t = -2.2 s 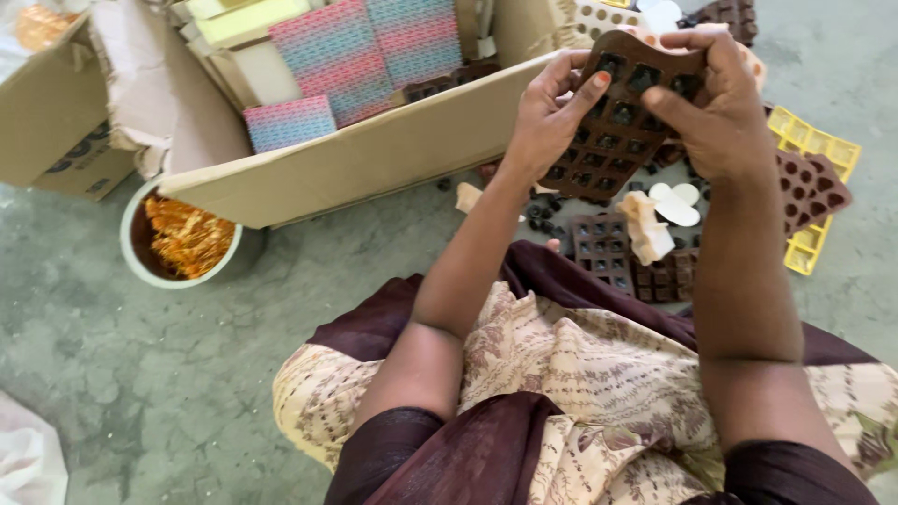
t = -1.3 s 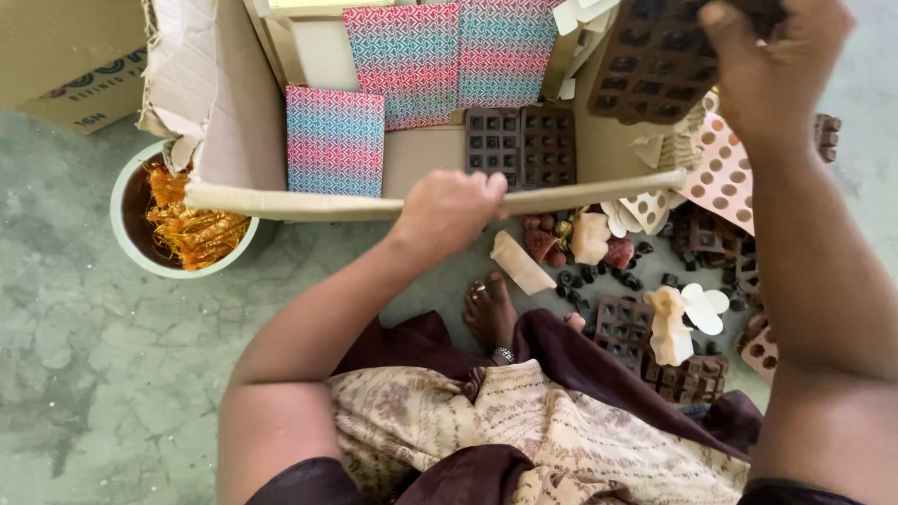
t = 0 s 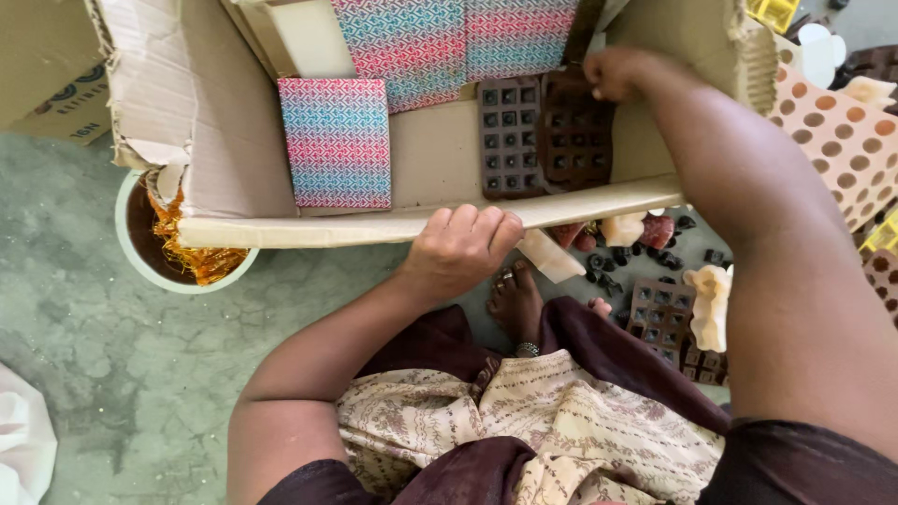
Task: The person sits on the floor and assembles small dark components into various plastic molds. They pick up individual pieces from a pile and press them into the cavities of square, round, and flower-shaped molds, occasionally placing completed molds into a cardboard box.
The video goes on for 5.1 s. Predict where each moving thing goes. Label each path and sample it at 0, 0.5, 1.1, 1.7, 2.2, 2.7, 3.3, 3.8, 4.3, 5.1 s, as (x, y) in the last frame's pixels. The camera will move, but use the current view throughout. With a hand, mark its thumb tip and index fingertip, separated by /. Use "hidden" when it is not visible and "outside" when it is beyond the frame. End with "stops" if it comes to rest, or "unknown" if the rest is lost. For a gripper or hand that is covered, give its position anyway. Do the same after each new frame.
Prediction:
brown square-cavity mold: (577, 126) (576, 121) (574, 126) (571, 133) (583, 127) (602, 125) (602, 125) hidden hidden hidden
large open cardboard box: (428, 119) (428, 123) (433, 126) (436, 122) (447, 117) (460, 146) (513, 161) (494, 165) (491, 225) (491, 225)
brown square-cavity mold: hidden hidden hidden hidden hidden hidden (817, 240) (817, 240) (786, 245) (753, 264)
left hand: (507, 225)/(499, 221) (504, 227)/(497, 222) (505, 224)/(500, 222) (504, 229)/(499, 222) (509, 224)/(502, 218) (517, 218)/(485, 214) (509, 195)/(474, 174) (473, 189)/(437, 153) (672, 252)/(642, 228) (687, 190)/(691, 185)
right hand: (591, 99)/(591, 83) (570, 146)/(548, 124) (574, 180)/(566, 169) (563, 138)/(545, 131) (565, 141)/(538, 128) (613, 95)/(621, 74) (776, 240)/(802, 228) (688, 227)/(716, 197) (747, 177)/(743, 168) (695, 291)/(678, 264)

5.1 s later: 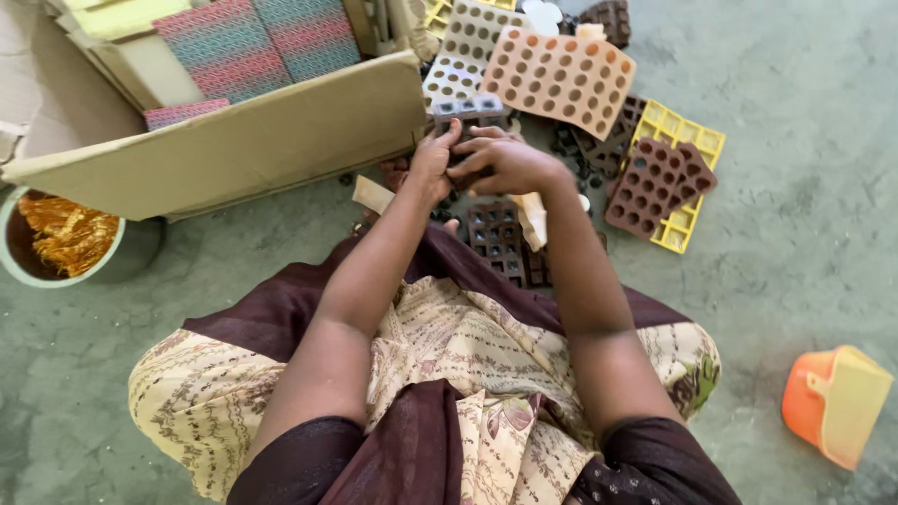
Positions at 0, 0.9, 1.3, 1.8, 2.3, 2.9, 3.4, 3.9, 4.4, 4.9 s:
brown square-cavity mold: (470, 137) (476, 128) (477, 118) (475, 127) (460, 124) (443, 162) (470, 172) stops
reddish-brown flower-cavity mold: (645, 187) (645, 187) (645, 187) (645, 187) (623, 166) (621, 140) (515, 126) (496, 128) (490, 115) (444, 102)
brown heart-cavity mold: (690, 177) (690, 177) (690, 177) (690, 177) (690, 177) (671, 134) (582, 117) stops
yellow square-cavity mold: (671, 175) (671, 175) (671, 175) (671, 175) (671, 175) (636, 159) (649, 170) stops
left hand: (455, 119)/(461, 117) (464, 102)/(478, 98) (459, 85)/(480, 84) (454, 85)/(465, 81) (436, 112)/(441, 105) (432, 134)/(391, 128) (491, 125)/(512, 130) (469, 110)/(478, 98) (468, 93)/(498, 98) (409, 80)/(427, 81)
right hand: (480, 194)/(459, 174) (520, 124)/(524, 72) (524, 124)/(523, 97) (564, 110)/(560, 94) (620, 178)/(653, 179) (628, 155)/(644, 137) (568, 150)/(560, 104) (537, 118)/(537, 75) (477, 126)/(497, 83) (431, 116)/(425, 89)

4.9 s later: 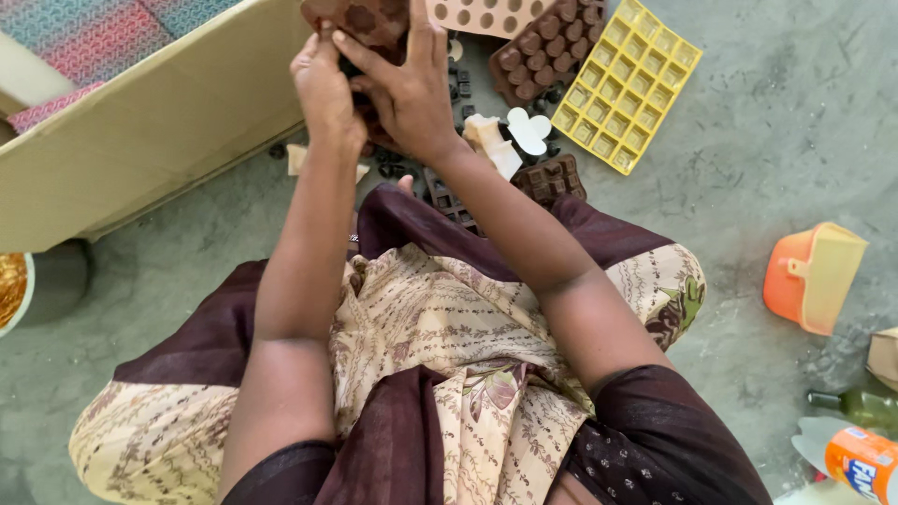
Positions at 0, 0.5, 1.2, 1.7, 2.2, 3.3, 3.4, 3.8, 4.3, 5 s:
reddish-brown flower-cavity mold: (372, 49) (374, 52) (384, 53) (390, 56) (364, 57) (396, 68) (395, 62) (391, 73) (389, 78) (380, 79)
small peach silicone mold: (491, 144) (491, 144) (491, 144) (491, 144) (491, 144) (551, 96) (555, 104) (613, 142) stops
white butterfly-shaped piece: (529, 130) (529, 130) (529, 130) (529, 130) (529, 130) (529, 130) (529, 130) (529, 130) (555, 109) (580, 107)
left hand: (325, 24)/(348, 22) (311, 20)/(333, 10) (309, 25)/(334, 8) (308, 23)/(343, 26) (294, 4)/outside (356, 10)/(377, 1) (357, 13)/(376, 3) (358, 17)/(378, 13) (362, 27)/(374, 11) (360, 33)/(378, 29)
right hand: (361, 70)/(343, 37) (345, 83)/(320, 46) (343, 82)/(317, 39) (318, 109)/(318, 103) (577, 10)/(559, 9) (572, 94)/(575, 76) (569, 90)/(572, 80) (559, 91)/(559, 73) (564, 87)/(558, 73) (484, 132)/(491, 121)

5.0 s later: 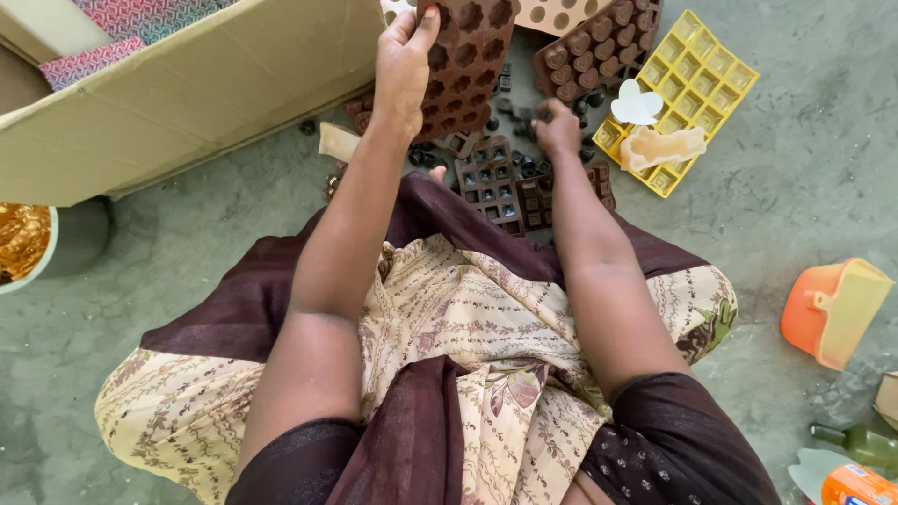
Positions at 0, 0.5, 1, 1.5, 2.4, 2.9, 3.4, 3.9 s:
reddish-brown flower-cavity mold: (460, 63) (464, 68) (464, 74) (463, 79) (482, 79) (475, 90) (479, 87) (485, 86)
small dark piece: hidden hidden hidden (550, 139) (513, 39) (477, 41) (474, 34) (488, 42)
left hand: (431, 15)/(448, 12) (426, 15)/(439, 5) (428, 20)/(440, 12) (429, 21)/(444, 14) (464, 38)/(478, 35) (460, 30)/(485, 32) (477, 43)/(486, 27) (486, 56)/(491, 22)
right hand: (531, 126)/(539, 116) (554, 133)/(553, 129) (557, 143)/(569, 146) (546, 145)/(556, 138) (517, 56)/(527, 34) (473, 64)/(480, 39) (487, 64)/(479, 42) (487, 62)/outside

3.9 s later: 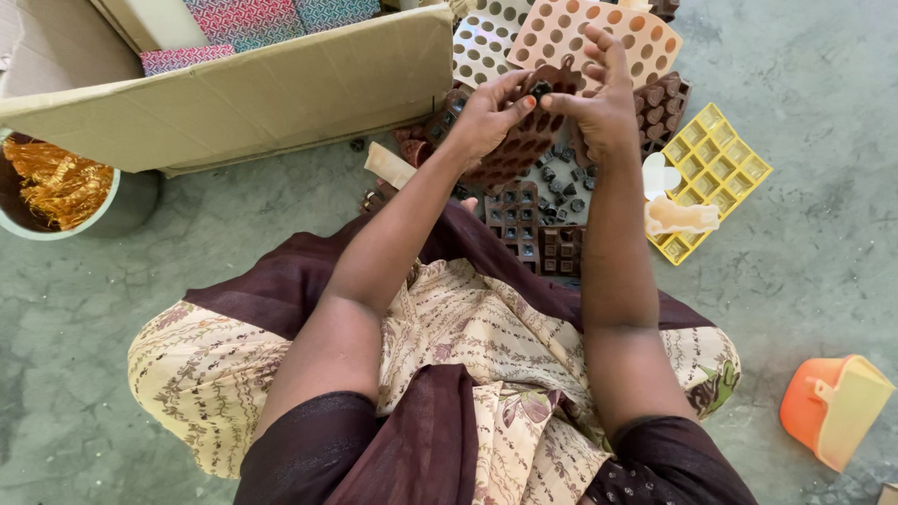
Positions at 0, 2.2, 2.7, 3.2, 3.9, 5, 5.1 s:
reddish-brown flower-cavity mold: (530, 126) hidden hidden (541, 130) (552, 94) (537, 97) (542, 92)
right hand: (538, 105)/(582, 40) (416, 267)/(411, 249) (446, 124)/(448, 117) (426, 287)/(411, 275) (586, 161)/(586, 154) (559, 170)/(565, 165) (561, 184)/(569, 176)

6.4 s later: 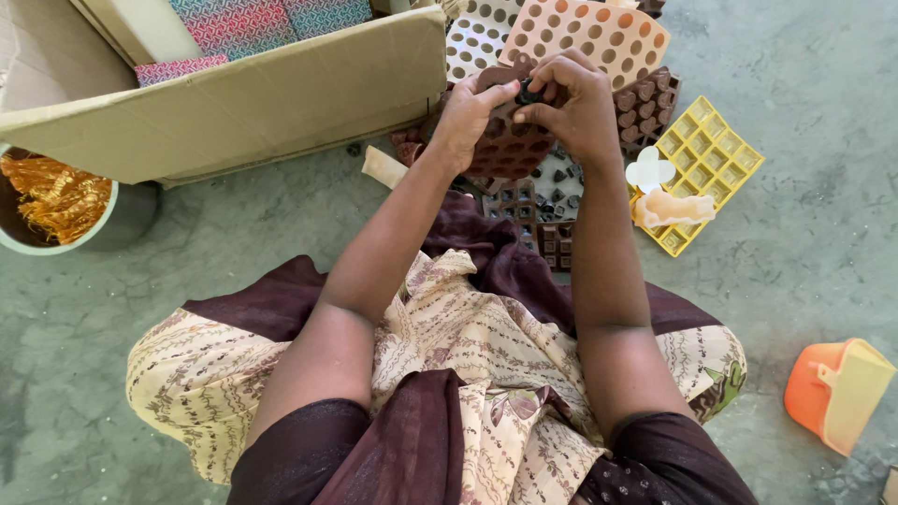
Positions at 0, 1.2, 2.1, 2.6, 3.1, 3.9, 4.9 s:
small dark piece: (528, 91) (505, 79) (521, 89) (526, 99) (509, 99) (503, 100) (509, 106)
small dark piece: hidden hidden hidden hidden hidden (582, 152) (547, 79)
left hand: (512, 84)/(521, 82) (497, 68)/(511, 71) (515, 80)/(519, 62) (523, 87)/(521, 68) (506, 94)/(506, 73) (503, 93)/(505, 81) (508, 97)/(521, 76)
right hand: (511, 118)/(537, 92) (510, 89)/(513, 83) (530, 96)/(553, 31) (531, 100)/(541, 49) (606, 142)/(609, 136) (585, 135)/(586, 140) (544, 98)/(567, 72)

